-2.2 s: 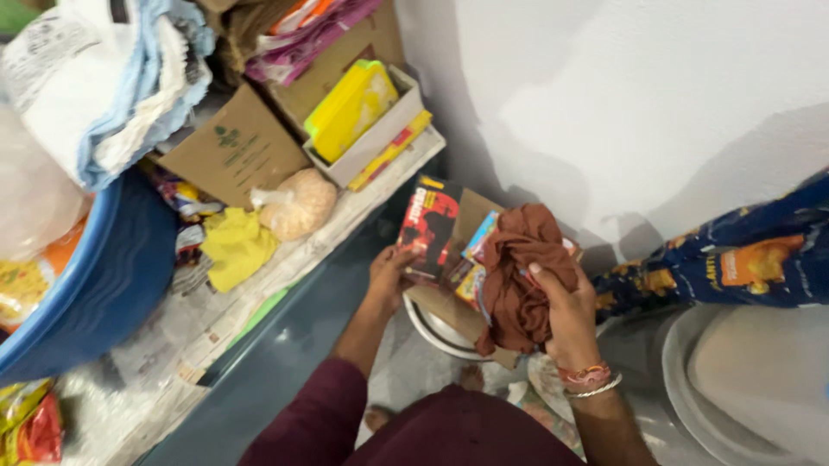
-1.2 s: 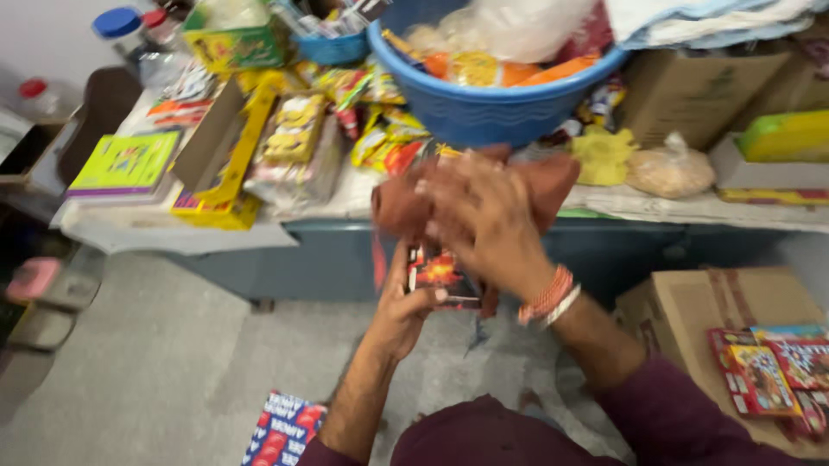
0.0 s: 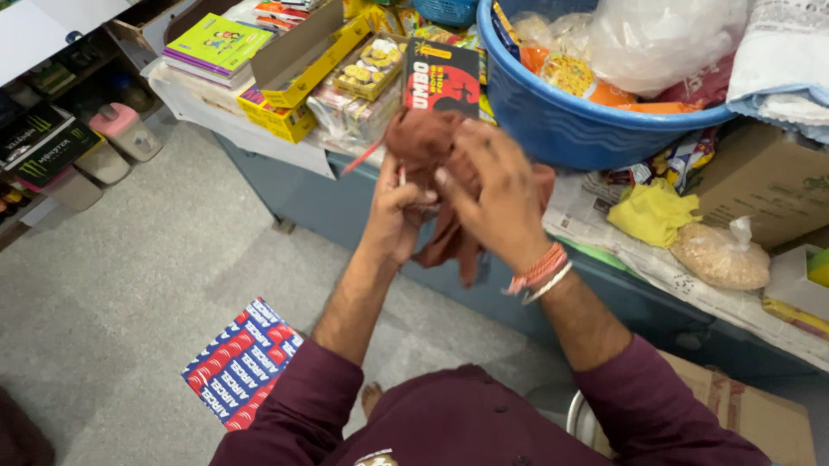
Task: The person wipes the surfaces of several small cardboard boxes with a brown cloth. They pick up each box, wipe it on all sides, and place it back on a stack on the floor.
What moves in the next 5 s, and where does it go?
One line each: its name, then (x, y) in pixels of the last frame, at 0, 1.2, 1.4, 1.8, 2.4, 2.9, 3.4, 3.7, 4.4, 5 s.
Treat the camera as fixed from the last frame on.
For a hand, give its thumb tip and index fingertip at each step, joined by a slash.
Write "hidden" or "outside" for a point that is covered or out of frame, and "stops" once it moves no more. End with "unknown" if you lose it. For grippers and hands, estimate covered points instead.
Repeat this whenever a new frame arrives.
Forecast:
brown cloth: (438, 168) (457, 162) (501, 115) (526, 110) (512, 139) (526, 147) (499, 186) (546, 177) (531, 184) (556, 193)
black and red Jumbo box: (440, 97) (473, 95) (465, 151) (481, 151) (462, 133) (463, 161) (450, 106) (460, 112) (456, 90) (464, 119)
left hand: (424, 194)/(421, 134) (445, 152)/(446, 122) (479, 190)/(463, 132) (473, 207)/(462, 148) (441, 183)/(454, 138) (439, 200)/(454, 160) (446, 155)/(447, 127) (475, 165)/(464, 143) (476, 146)/(450, 128) (504, 199)/(478, 157)
right hand: (442, 175)/(459, 136) (453, 180)/(478, 135) (487, 121)/(515, 77) (533, 86)/(572, 56) (536, 125)/(537, 107) (542, 120)/(539, 109) (521, 176)/(513, 170) (566, 187)/(564, 166) (530, 194)/(541, 175) (570, 179)/(581, 162)

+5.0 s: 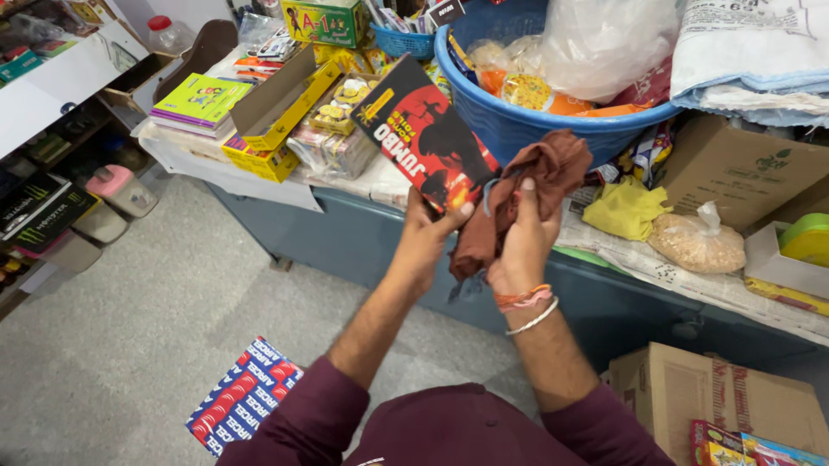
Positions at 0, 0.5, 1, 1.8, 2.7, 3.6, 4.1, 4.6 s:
brown cloth: (518, 194) (498, 191) (500, 203) (519, 213) (531, 199) (501, 221) (526, 202) (422, 230)
black and red Jumbo box: (425, 136) (445, 191) (443, 217) (444, 267) (482, 243) (430, 249) (432, 234) (402, 265)
left hand: (470, 205)/(444, 169) (438, 255)/(439, 200) (428, 246)/(433, 212) (408, 286)/(435, 254) (427, 240)/(429, 236) (374, 226)/(368, 228) (401, 255)/(399, 230) (432, 270)/(413, 235)
right hand: (528, 180)/(537, 164) (498, 174)/(497, 167) (498, 189)/(506, 179) (515, 195)/(508, 203) (520, 223)/(512, 214) (492, 226)/(494, 195) (511, 204)/(536, 180) (404, 232)/(417, 205)

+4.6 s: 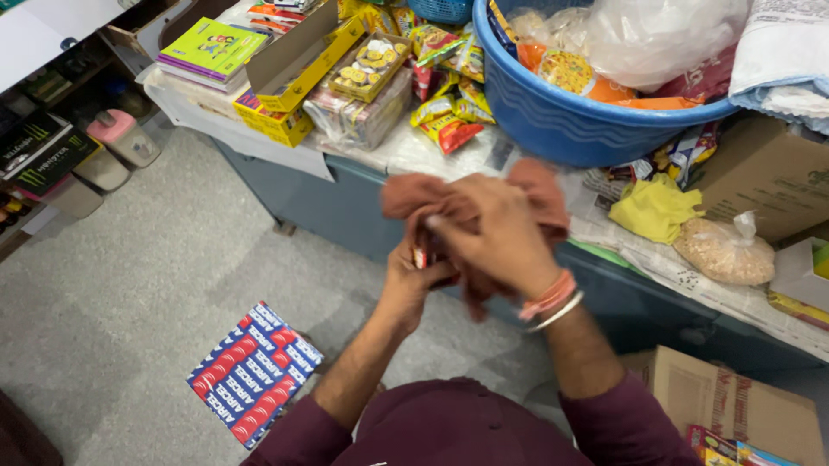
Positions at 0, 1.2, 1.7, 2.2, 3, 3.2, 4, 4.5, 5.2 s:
brown cloth: (453, 220) (441, 222) (550, 224) (482, 296) (530, 339) (565, 357) outside (788, 417) (615, 379)
black and red Jumbo box: (425, 252) (481, 179) (471, 206) (515, 220) (613, 270) (658, 298) (735, 329) (718, 312) (735, 335)
left hand: (457, 262)/(439, 222) (419, 223)/(418, 195) (416, 221)/(435, 213) (441, 227)/(469, 222) (542, 245)/(565, 256) (587, 264)/(608, 281) (672, 289)/(680, 303) (667, 283)/(673, 293) (696, 309)/(699, 313)
right hand: (434, 221)/(450, 193) (435, 254)/(460, 208) (561, 207)/(572, 190) (518, 243)/(513, 228) (560, 298)/(576, 282) (606, 322)/(618, 304) outside (758, 404)/(796, 403) (610, 377)/(634, 376)

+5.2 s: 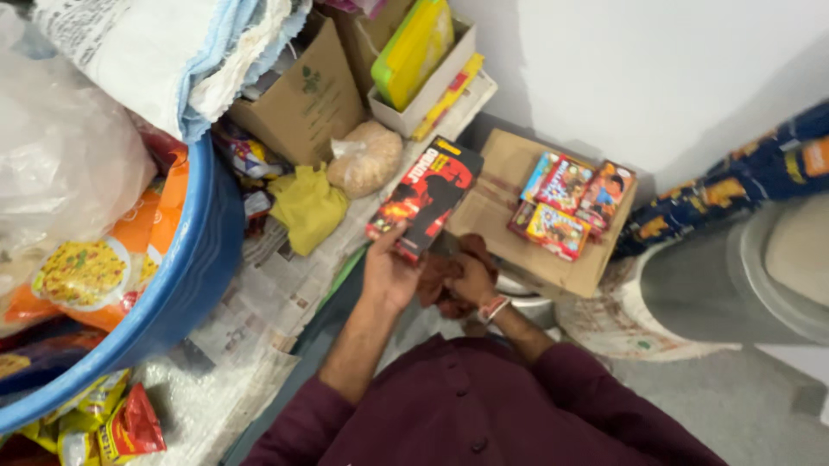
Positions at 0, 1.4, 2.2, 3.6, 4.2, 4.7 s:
brown cloth: (447, 274) (593, 256) (611, 254) (493, 175) (452, 214) (401, 220)
black and red Jumbo box: (427, 198) (499, 166) (497, 154) stops
small yellow Bullet box: (557, 232) (557, 232) (564, 212) (470, 191) (455, 195) (438, 199)
left hand: (402, 224)/(404, 216) (488, 199)/(478, 193) (543, 213)/(539, 217) (483, 216)/(478, 184) (451, 228)/(434, 179) (412, 217)/(418, 184)
right hand: (446, 279)/(446, 257) (614, 248)/(614, 246) (632, 244)/(635, 243) (511, 177)/(525, 145) (463, 218)/(473, 185) (417, 245)/(425, 207)

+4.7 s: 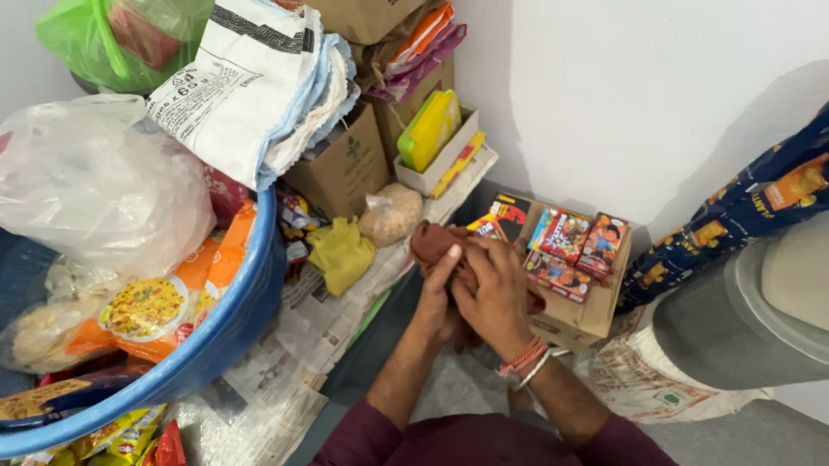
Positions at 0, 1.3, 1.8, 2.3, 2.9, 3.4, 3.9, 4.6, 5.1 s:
brown cloth: (447, 252) (553, 221) (532, 240) (528, 236) (517, 241) (487, 248) (522, 259) (615, 271) (630, 286)
small yellow Bullet box: (484, 229) (504, 224) (497, 214) (507, 211) (482, 214) (430, 215) (475, 228) (477, 246) (489, 241)
left hand: (457, 249)/(459, 226) (505, 217)/(488, 208) (510, 216)/(478, 198) (529, 212)/(496, 182) (495, 220)/(467, 196) (474, 224)/(479, 208) (478, 226)/(494, 233) (466, 248)/(471, 241) (476, 241)/(476, 238)
right hand: (460, 274)/(469, 242) (570, 186)/(556, 183) (544, 197)/(526, 191) (527, 203)/(513, 189) (516, 206)/(504, 187) (498, 248)/(498, 220) (541, 223)/(526, 218) (661, 237)/(655, 224) (673, 257)/(666, 247)

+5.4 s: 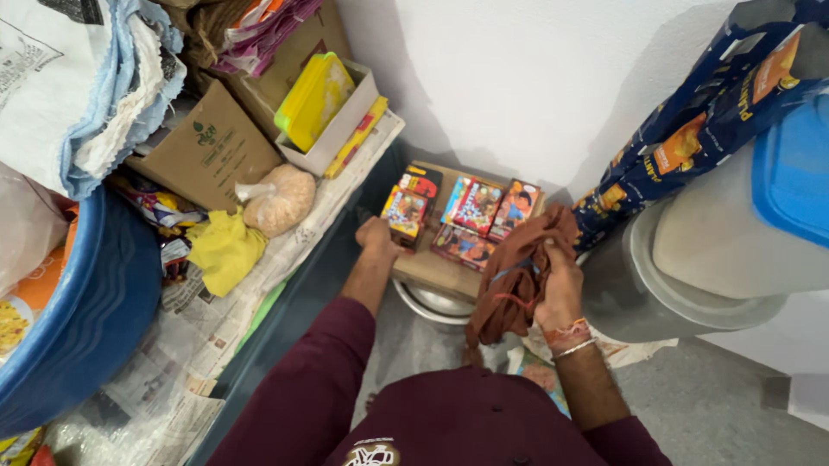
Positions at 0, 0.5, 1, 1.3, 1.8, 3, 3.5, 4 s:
brown cloth: (518, 274) (522, 279) (521, 282) (527, 280) (530, 278) (541, 263) (466, 224) (386, 196)
small red Bullet box: (475, 205) (475, 205) (475, 205) (475, 205) (475, 205) (476, 176) (431, 194) (355, 191)
left hand: (387, 216)/(381, 215) (387, 221)/(374, 213) (387, 218)/(375, 227) (388, 220)/(380, 218) (395, 231)/(372, 227) (495, 202)/(465, 185) (436, 218)/(427, 205) (342, 200)/(353, 176)
right hand: (550, 243)/(545, 233) (549, 244)/(542, 236) (554, 246)/(549, 236) (558, 248)/(553, 239) (562, 246)/(557, 239) (574, 233)/(563, 227) (469, 210)/(462, 196) (395, 217)/(396, 184)

